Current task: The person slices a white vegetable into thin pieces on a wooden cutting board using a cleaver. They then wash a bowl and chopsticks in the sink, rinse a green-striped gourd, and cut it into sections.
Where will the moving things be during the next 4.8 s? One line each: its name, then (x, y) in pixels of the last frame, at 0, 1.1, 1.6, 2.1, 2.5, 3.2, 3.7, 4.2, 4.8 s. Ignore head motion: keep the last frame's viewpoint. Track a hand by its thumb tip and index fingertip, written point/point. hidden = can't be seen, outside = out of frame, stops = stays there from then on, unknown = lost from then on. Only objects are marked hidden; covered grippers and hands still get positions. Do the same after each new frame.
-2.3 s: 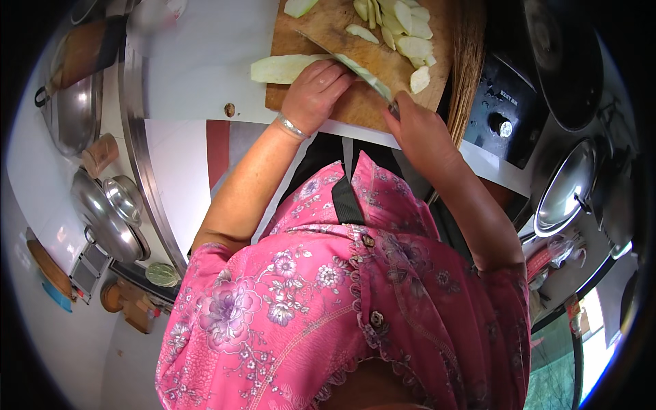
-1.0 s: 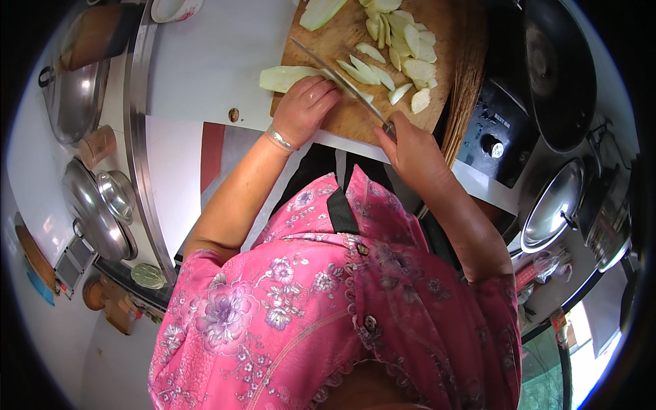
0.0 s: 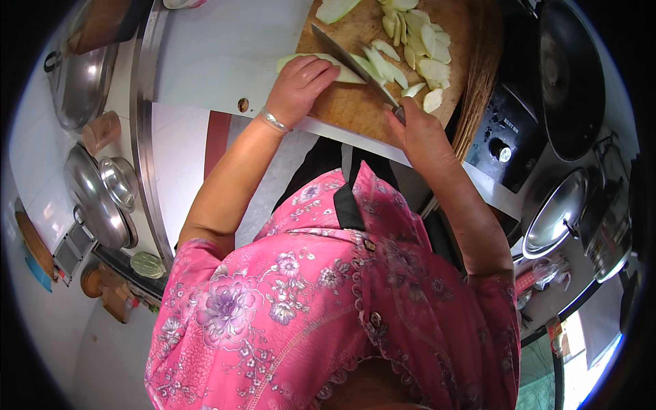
steel cleaver: (354, 65) (353, 67) (346, 69) (345, 72) (347, 78) (332, 73) (332, 78) (330, 82) (327, 82)
left hand: (324, 83)/(336, 72) (341, 93)/(353, 80) (334, 92)/(347, 79) (327, 93)/(339, 79) (321, 91)/(334, 79) (316, 90)/(326, 78) (312, 92)/(320, 81) (308, 90)/(315, 81) (305, 89)/(313, 80)
right hand: (388, 115)/(404, 111) (388, 119)/(405, 116) (382, 117)/(398, 113) (378, 118)/(396, 115) (382, 134)/(400, 130) (367, 122)/(383, 117) (367, 131)/(385, 127) (365, 135)/(384, 132) (360, 133)/(380, 130)

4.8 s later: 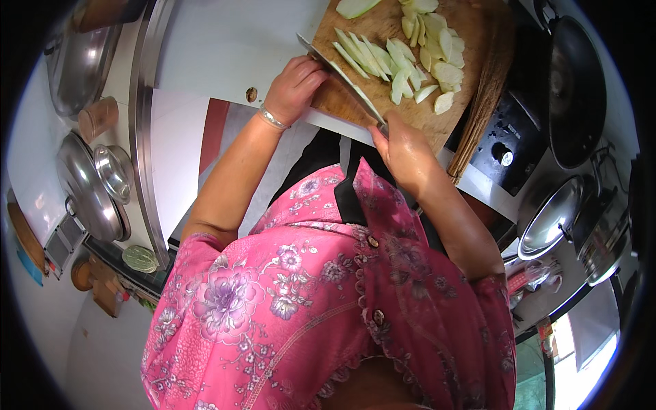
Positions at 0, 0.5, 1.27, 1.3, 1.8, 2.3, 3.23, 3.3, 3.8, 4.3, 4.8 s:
steel cleaver: (340, 76) (388, 61) (396, 52) (399, 51) (412, 100) (403, 87) (436, 108) (452, 96) (464, 90) (484, 68) (419, 76)
long peeled pale gourd piece: (359, 5) (359, 5) (359, 5) (359, 5) (359, 5) outside (362, 77) stops
pile of pale gourd slices: (412, 53) (419, 42) (428, 27) (430, 27) (428, 44) (422, 41) (422, 41) (422, 41) (414, 36) (423, 27) (423, 30)
left hand: (316, 81)/(326, 73) (364, 67)/(377, 60) (440, 112)/(469, 95) (440, 113)/(470, 99) (431, 37)/(457, 29) outside (340, 93)/(374, 74) (350, 98)/(386, 83) (423, 102)/(447, 53) (419, 63)/(439, 31) (374, 6)/outside
right hand: (371, 130)/(390, 127) (413, 116)/(428, 114) (442, 130)/(459, 118) (442, 129)/(460, 118) (451, 158)/(462, 146) (437, 143)/(447, 141) (448, 154)/(457, 151) (449, 161)/(459, 157) (437, 138)/(445, 136) (462, 129)/(469, 124) (433, 151)/(442, 141)

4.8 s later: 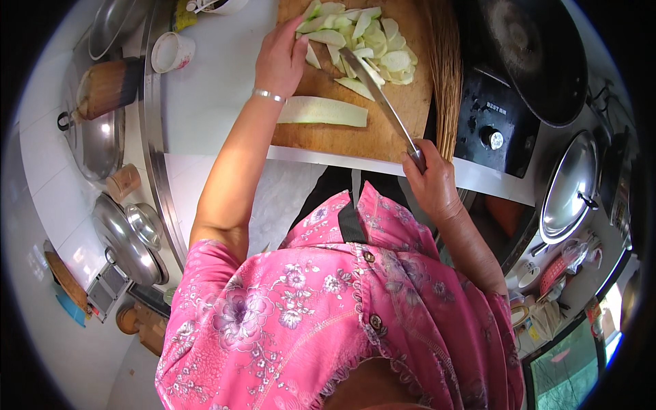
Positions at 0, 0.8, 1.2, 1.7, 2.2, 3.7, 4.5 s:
steel cleaver: (371, 90) (348, 100) (346, 101) (348, 105) (344, 104) (328, 90) (324, 105)
long peeled pale gourd piece: (310, 110) (295, 112) (294, 113) (288, 112) (285, 111) (280, 110) (274, 112)
left hand: (308, 41)/(304, 24) (334, 124)/(345, 109) (335, 125)/(344, 110) (333, 123)/(340, 110) (329, 123)/(337, 109) (317, 123)/(324, 110) (313, 125)/(319, 111)
right hand: (406, 158)/(415, 145) (394, 148)/(405, 140) (394, 150)/(405, 143) (390, 153)/(404, 146) (386, 153)/(400, 145) (369, 141)/(381, 132) (365, 154)/(377, 143)

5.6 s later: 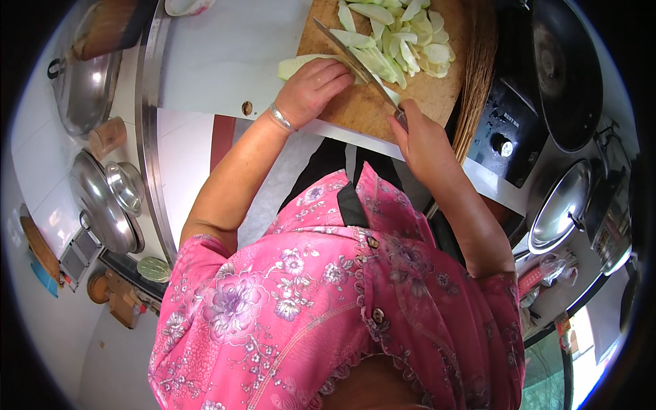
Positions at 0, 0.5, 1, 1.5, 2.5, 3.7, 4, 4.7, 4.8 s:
steel cleaver: (355, 61) (351, 60) (346, 63) (342, 67) (344, 76) (363, 91) (349, 71) (348, 74) (346, 76)
long peeled pale gourd piece: (314, 68) (314, 67) (313, 67) (312, 67) (307, 65) (324, 66) (329, 70) (327, 73) (323, 69)
left hand: (336, 87)/(349, 77) (332, 85)/(344, 76) (328, 88)/(341, 78) (320, 83)/(333, 72) (320, 84)/(332, 76) (331, 90)/(342, 79) (330, 93)/(343, 81) (321, 94)/(333, 83) (321, 92)/(333, 82)
right hand: (392, 120)/(405, 113) (386, 117)/(399, 109) (380, 118)/(394, 108) (379, 116)/(391, 111) (384, 134)/(397, 126) (397, 154)/(411, 146) (380, 127)/(393, 121) (382, 129)/(394, 120) (384, 139)/(397, 127)

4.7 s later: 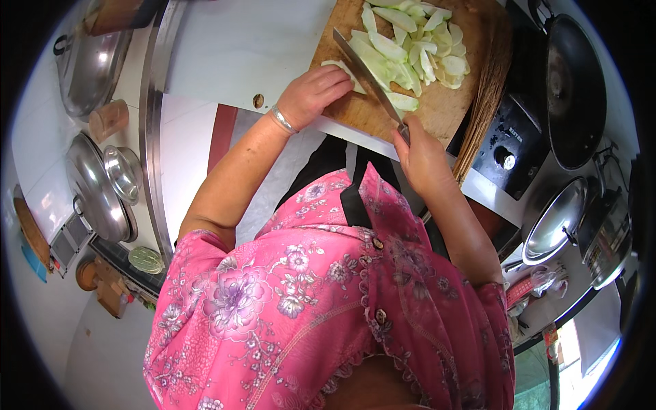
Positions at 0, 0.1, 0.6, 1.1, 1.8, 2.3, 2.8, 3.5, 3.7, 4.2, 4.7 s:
steel cleaver: (365, 76) (363, 78) (357, 72) (353, 70) (350, 77) (345, 72) (345, 73) (385, 63) (376, 57) (407, 108) (447, 180)
pile of pale gourd slices: (412, 46) (412, 46) (412, 46) (412, 46) (412, 46) (412, 46) (412, 46) (418, 32) (415, 30) (419, 47) (386, 54)
left hand: (335, 93)/(349, 83) (335, 91)/(348, 82) (331, 90)/(343, 79) (327, 87)/(338, 78) (323, 87)/(333, 80) (319, 90)/(329, 80) (328, 85)/(336, 78) (317, 69)/(331, 49) (417, 101)/(444, 83) (403, 17)/(431, 6) (254, 98)/(255, 76)
right hand: (393, 133)/(406, 125) (396, 143)/(409, 133) (388, 133)/(403, 126) (383, 128)/(396, 120) (383, 138)/(396, 129) (375, 132)/(389, 126) (375, 124)/(387, 119) (426, 130)/(441, 115) (425, 126)/(438, 111) (445, 173)/(456, 157) (436, 227)/(427, 223)

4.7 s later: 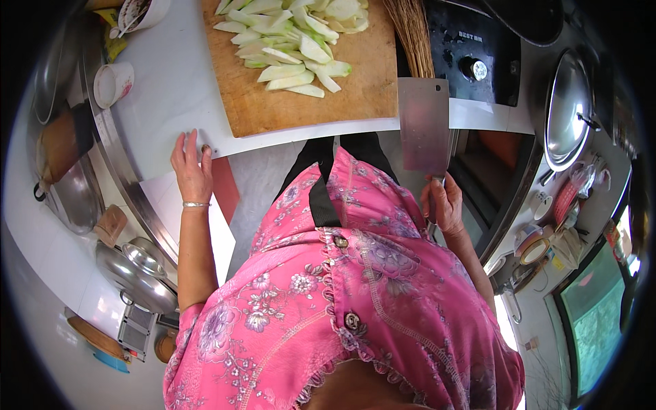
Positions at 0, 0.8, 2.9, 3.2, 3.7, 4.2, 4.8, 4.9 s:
steel cleaver: (424, 124) (412, 127) (359, 143) (364, 144) (371, 149) (381, 156) (385, 102) (382, 100)
small knob of ginger: (205, 150) (199, 149) (327, 123) (332, 121) (333, 121) (324, 119) (317, 135) (310, 142)
left hand: (205, 150)/(195, 133) (202, 149)/(196, 143) (325, 132)/(335, 113) (326, 131)/(337, 110) (321, 124)/(333, 106) (313, 118)/(323, 101) (303, 137)/(311, 115) (296, 146)/(303, 122)
right hand: (436, 179)/(427, 178) (418, 178)/(408, 178) (402, 187)/(407, 172) (409, 187)/(411, 172) (416, 190)/(418, 176) (424, 194)/(426, 181) (407, 166)/(417, 150) (405, 165)/(414, 147)

